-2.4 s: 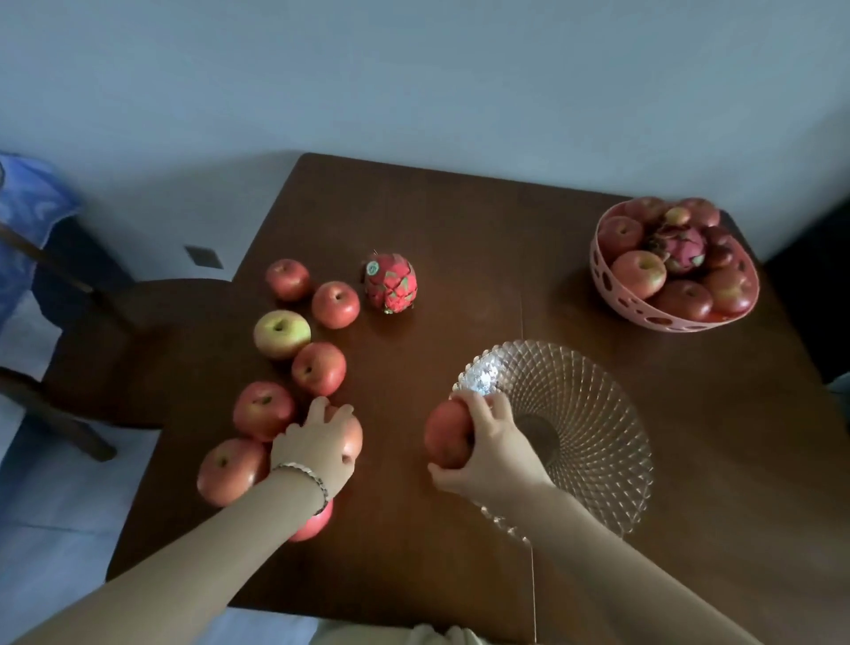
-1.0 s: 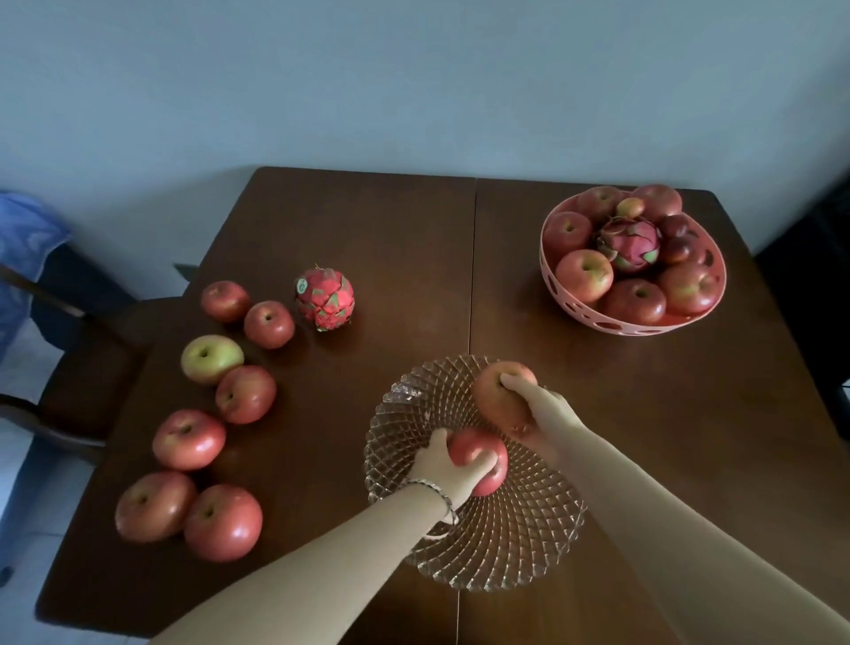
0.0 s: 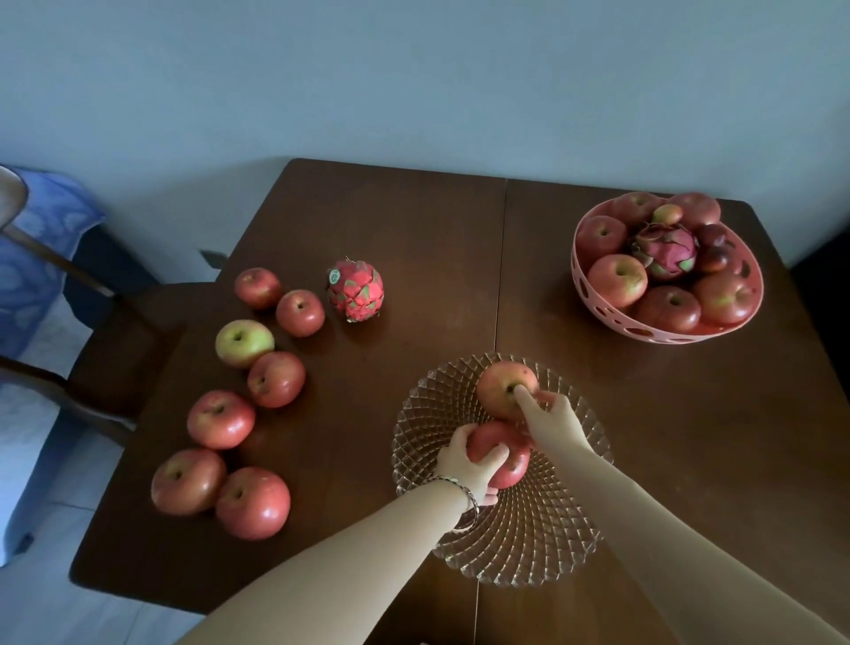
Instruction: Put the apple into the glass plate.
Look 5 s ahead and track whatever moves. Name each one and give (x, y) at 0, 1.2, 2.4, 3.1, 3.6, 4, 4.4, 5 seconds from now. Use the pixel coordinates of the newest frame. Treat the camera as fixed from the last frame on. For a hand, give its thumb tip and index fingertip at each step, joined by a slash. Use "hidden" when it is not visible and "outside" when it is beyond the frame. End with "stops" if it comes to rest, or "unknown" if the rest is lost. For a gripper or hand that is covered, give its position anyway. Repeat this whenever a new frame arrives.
red apple: (276, 379) (250, 378) (484, 509) (477, 502) (562, 502) (565, 495) (565, 490) (566, 485)
red apple: (252, 503) (252, 501) (561, 428) (556, 420) stops
left hand: (510, 447)/(484, 428) (278, 394)/(251, 346) (510, 516)/(478, 436) (505, 513)/(472, 422) (508, 457)/(474, 400) (504, 461)/(485, 425) stops
right hand: (514, 385)/(535, 389) (221, 537)/(261, 470) (561, 404)/(582, 422) (518, 437)/(546, 440) (552, 496)/(550, 490) (558, 490)/(582, 462) (532, 533)/(574, 468) (554, 524)/(572, 451)

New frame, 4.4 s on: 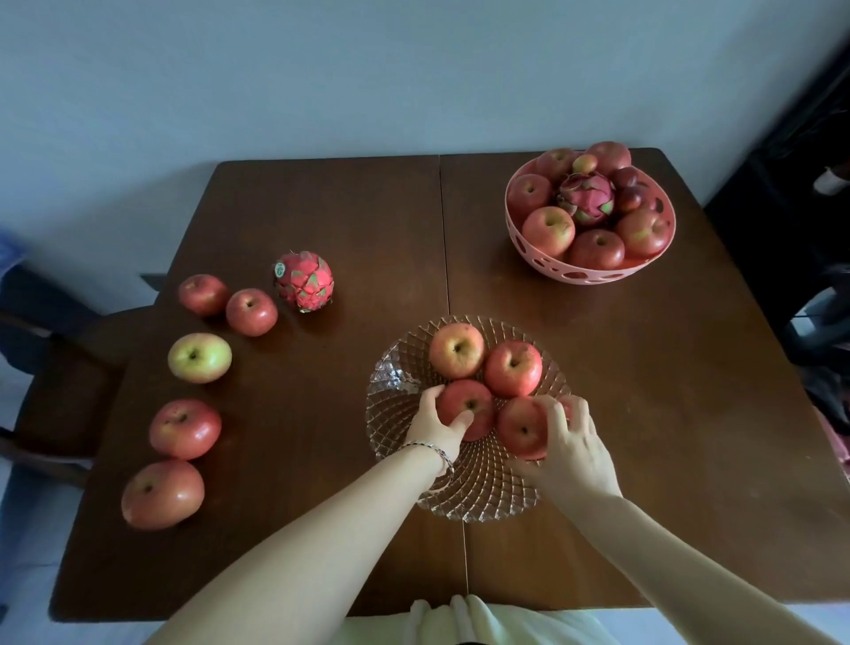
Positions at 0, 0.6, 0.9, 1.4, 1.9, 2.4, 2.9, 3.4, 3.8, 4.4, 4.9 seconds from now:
red apple: (185, 428) (185, 428) (185, 428) (185, 428) (215, 428) (474, 455) (480, 467) (485, 467) (493, 469) (502, 482) (502, 482)
orange-red apple: (162, 493) (162, 493) (162, 493) (152, 496) (158, 489) (343, 415) (409, 438) (415, 441) (435, 447) (428, 457) (429, 455)
yellow-green apple: (199, 358) (199, 358) (199, 358) (199, 358) (199, 358) (199, 358) (199, 358) (199, 358) (199, 358) (199, 358) (216, 365)
left hand: (471, 409)/(448, 386) (472, 408)/(445, 382) (446, 406)/(425, 393) (181, 483)/(139, 449) (190, 483)/(155, 456) (371, 431)/(342, 364) (433, 465)/(410, 390) (441, 468)/(418, 405) (454, 477)/(443, 402) (276, 385)/(254, 348) (246, 380)/(212, 346)
right hand: (504, 472)/(533, 407) (520, 458)/(529, 391) (459, 411)/(462, 380) (212, 436)/(162, 406) (200, 469)/(191, 403) (444, 488)/(460, 407) (457, 537)/(467, 462) (463, 525)/(476, 466) (472, 506)/(486, 443) (388, 450)/(395, 419) (387, 453)/(393, 411)

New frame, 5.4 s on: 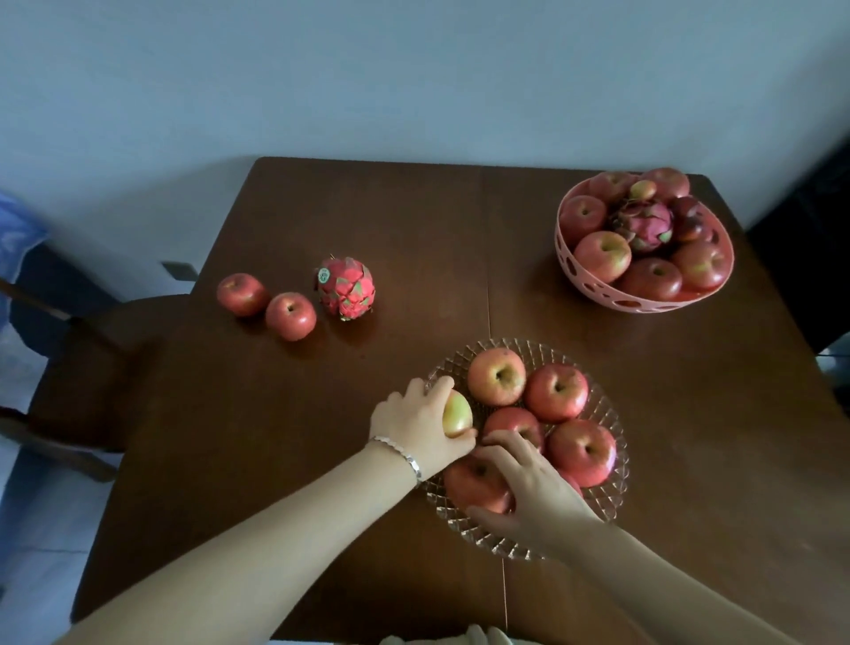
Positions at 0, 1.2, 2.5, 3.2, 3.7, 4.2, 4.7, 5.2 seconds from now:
small red apple: (242, 294) (242, 294) (284, 311) (516, 444) (492, 448) stops
pinkish-red apple: (291, 315) (291, 315) (368, 326) (615, 393) (506, 375) (514, 380) (512, 386) (516, 391)
left hand: (474, 426)/(448, 378) (459, 397)/(442, 371) (306, 319)/(287, 290) (536, 473)/(528, 396) (519, 483)/(501, 406) (521, 475)/(493, 405) (525, 461)/(484, 402) (521, 465)/(487, 399)
right hand: (460, 509)/(463, 451) (475, 436)/(471, 419) (338, 350)/(358, 291) (580, 416)/(600, 359) (492, 380)/(493, 337) (487, 373)/(514, 347) (500, 363)/(523, 358) (497, 369)/(524, 345)

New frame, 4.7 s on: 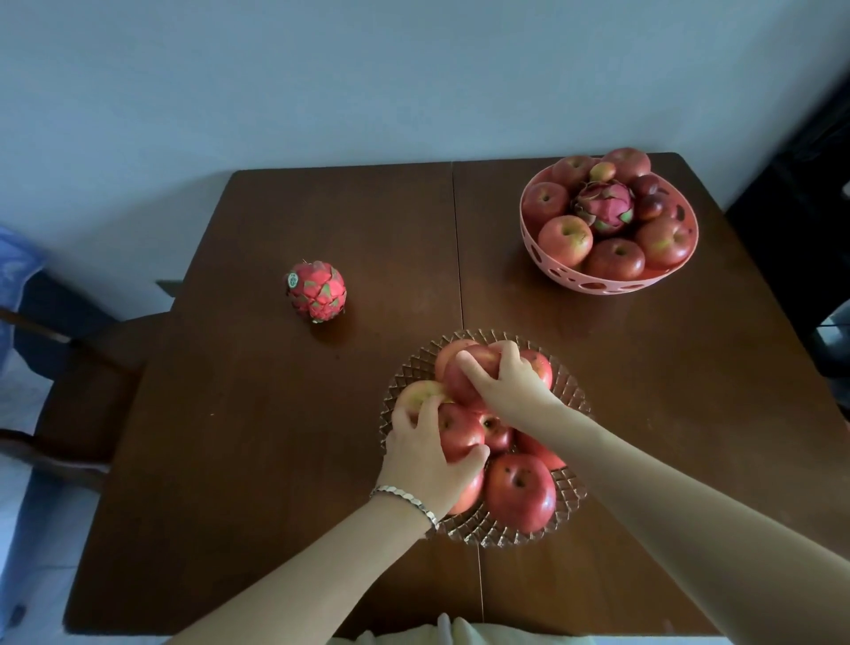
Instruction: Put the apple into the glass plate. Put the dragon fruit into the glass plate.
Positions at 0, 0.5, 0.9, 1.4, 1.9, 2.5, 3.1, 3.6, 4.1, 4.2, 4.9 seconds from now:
red apple: (531, 372) (531, 372) (531, 372) (531, 372) (531, 372) (531, 372) (531, 372) (531, 372) (531, 372) (531, 372) (478, 289)
red apple: (519, 492) (519, 492) (519, 492) (519, 492) (519, 492) (519, 492) (519, 492) (519, 492) (519, 492) (519, 492) (485, 406)
orange-red apple: (456, 488) (456, 488) (456, 488) (456, 488) (456, 488) (456, 488) (456, 488) (456, 488) (456, 488) (456, 488) (419, 400)
yellow-green apple: (422, 404) (422, 404) (422, 404) (422, 404) (422, 404) (422, 404) (422, 404) (422, 404) (422, 404) (422, 404) (387, 333)
small red apple: (454, 434) (451, 434) (453, 442) (453, 442) (453, 442) (453, 442) (453, 442) (456, 431) (450, 436) (450, 436) (414, 357)
pinkish-red apple: (474, 375) (476, 379) (481, 387) (481, 387) (481, 387) (479, 370) (476, 367) (464, 369) (468, 371) (468, 371) (430, 296)
dragon fruit with sticker: (316, 290) (316, 290) (316, 290) (320, 290) (519, 308) (537, 420) (531, 427) (531, 427) (531, 427) (531, 427) (482, 318)
patterned glass plate: (486, 438) (486, 438) (486, 438) (486, 438) (486, 438) (486, 438) (486, 438) (486, 438) (486, 438) (486, 438) (452, 360)
left hand: (483, 447)/(445, 392) (476, 450)/(446, 389) (368, 316)/(344, 289) (346, 289)/(311, 268) (510, 330)/(479, 236) (488, 364)/(470, 340) (480, 360)/(458, 333) (486, 439)/(453, 387) (412, 361)/(380, 360) (398, 362)/(370, 388) (371, 299)/(377, 316)
right hand: (457, 353)/(485, 347) (452, 358)/(484, 334) (431, 290)/(438, 288) (411, 300)/(409, 297) (509, 287)/(523, 275) (506, 399)/(556, 396) (486, 344)/(506, 305) (443, 362)/(456, 344) (560, 325)/(580, 321) (582, 358)/(599, 393) (518, 297)/(525, 327)

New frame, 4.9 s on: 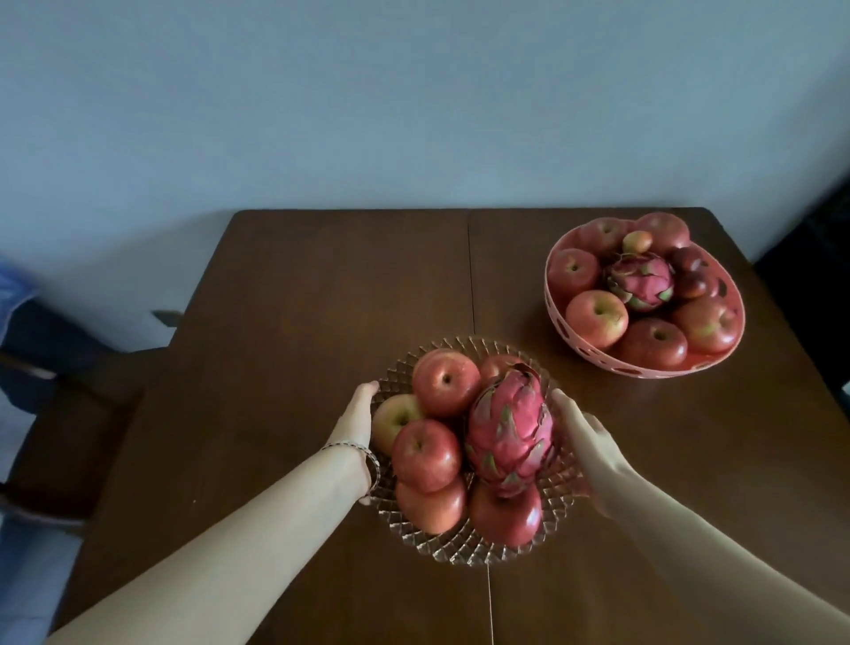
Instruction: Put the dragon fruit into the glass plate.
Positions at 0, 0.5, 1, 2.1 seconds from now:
red apple: (499, 371) (463, 250) hidden hidden
red apple: (505, 511) (465, 354) (482, 345) (486, 336)
orange-red apple: (430, 503) (408, 345) (425, 347) (429, 344)
yellow-green apple: (396, 422) (383, 290) (391, 296) hidden
small red apple: (426, 455) (405, 306) (418, 305) (423, 295)
pinkish-red apple: (446, 382) (424, 257) (424, 258) (426, 250)
dragon fruit with sticker: (510, 428) (468, 284) (477, 279) (479, 276)
patterned glass plate: (467, 451) (440, 317) (447, 318) (450, 312)
left hand: (379, 386)/(385, 399) (376, 257)/(378, 296) (387, 271)/(376, 296) (443, 327)/(406, 277)
right hand: (546, 389)/(550, 414) (500, 257)/(499, 294) (520, 285)/(535, 288) (512, 337)/(509, 330)

